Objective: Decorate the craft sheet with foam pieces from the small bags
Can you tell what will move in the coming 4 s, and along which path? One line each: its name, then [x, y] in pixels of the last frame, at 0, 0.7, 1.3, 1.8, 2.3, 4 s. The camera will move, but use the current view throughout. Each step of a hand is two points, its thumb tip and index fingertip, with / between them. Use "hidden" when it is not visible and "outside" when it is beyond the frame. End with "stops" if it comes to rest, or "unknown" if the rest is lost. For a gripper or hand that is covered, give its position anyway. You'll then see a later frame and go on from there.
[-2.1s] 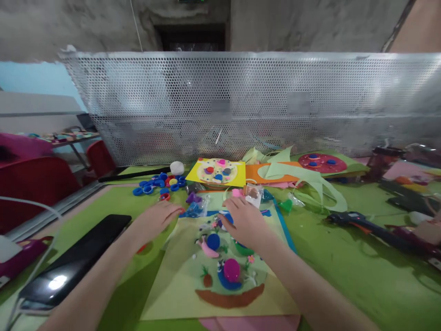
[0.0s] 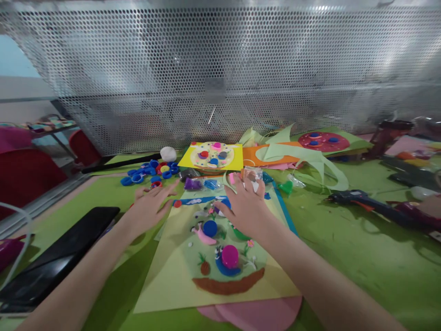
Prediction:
right hand: [215, 201]/[227, 188] [215, 201]/[227, 188] [216, 199]/[229, 188] [218, 196]/[231, 188] [218, 197]/[233, 191] [228, 192]/[240, 185]

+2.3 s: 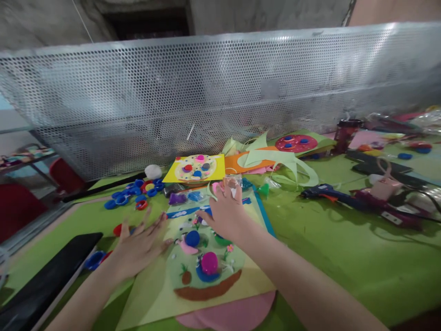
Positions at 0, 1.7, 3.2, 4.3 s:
right hand: [196, 209]/[213, 201] [206, 203]/[220, 194] [236, 189]/[235, 170] [212, 183]/[216, 173]

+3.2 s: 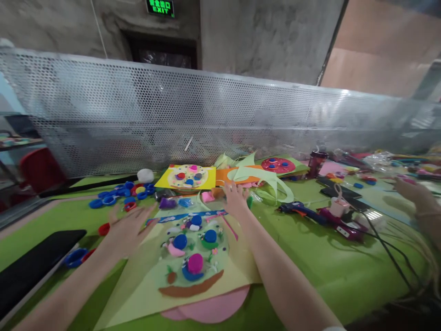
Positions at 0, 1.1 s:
left hand: [151, 216]/[151, 203] [177, 218]/[177, 209]
right hand: [224, 199]/[225, 183] [205, 191]/[208, 183]

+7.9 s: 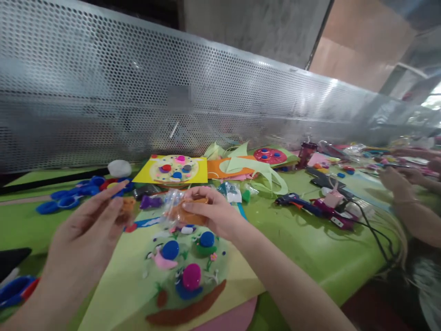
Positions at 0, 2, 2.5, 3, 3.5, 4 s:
small clear bag of brown foam clay: [189, 211] [184, 221] [181, 234] [185, 250] hidden hidden
small brown foam clay piece: [125, 211] hidden hidden hidden [162, 215] [136, 223]
left hand: [121, 196]/[123, 186] [166, 222]/[162, 236] [162, 227]/[154, 248] [169, 232]/[163, 248] [164, 219]/[161, 201] [166, 219]/[159, 212]
right hand: [182, 206]/[187, 199] [174, 214]/[184, 208] [170, 220]/[178, 225] [171, 227]/[178, 240] [222, 187]/[232, 171] [209, 223]/[212, 204]

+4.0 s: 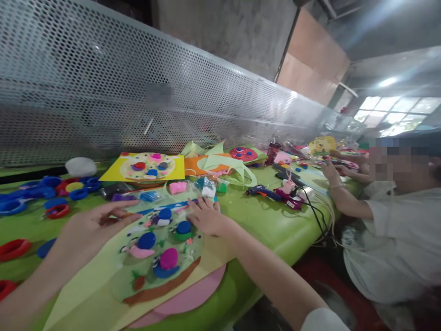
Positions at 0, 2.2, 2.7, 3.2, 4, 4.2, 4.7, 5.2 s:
decorated pale yellow craft sheet: [158, 253] [166, 235] [167, 236] [169, 236] [168, 237] [167, 238] [166, 239] [174, 227]
small brown foam clay piece: [107, 220] [133, 219] [138, 215] hidden hidden hidden hidden [151, 273]
left hand: [141, 213]/[132, 209] [141, 216]/[142, 214] [146, 217]/[143, 211] unknown
right hand: [185, 217]/[188, 200] [191, 196]/[191, 190] [190, 197]/[187, 191] [189, 198]/[184, 194] [181, 209]/[176, 203] [178, 212]/[173, 204] [183, 216]/[180, 201] [189, 202]/[186, 190]

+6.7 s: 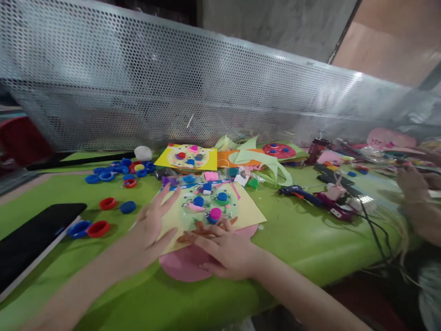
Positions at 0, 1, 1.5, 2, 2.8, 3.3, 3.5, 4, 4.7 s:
left hand: [180, 220]/[177, 190] [192, 201]/[195, 188] [190, 199]/[193, 186] [192, 201]/[192, 186] [191, 201]/[191, 187] [192, 202]/[193, 188] [192, 203]/[193, 188] [196, 222]/[194, 193] [196, 226]/[196, 192]
right hand: [199, 269]/[186, 233] [193, 270]/[184, 234] [193, 270]/[189, 229] [195, 270]/[193, 226] [193, 272]/[193, 226] [189, 279]/[187, 230] [190, 272]/[195, 220] [191, 278]/[189, 227] [190, 282]/[187, 228]

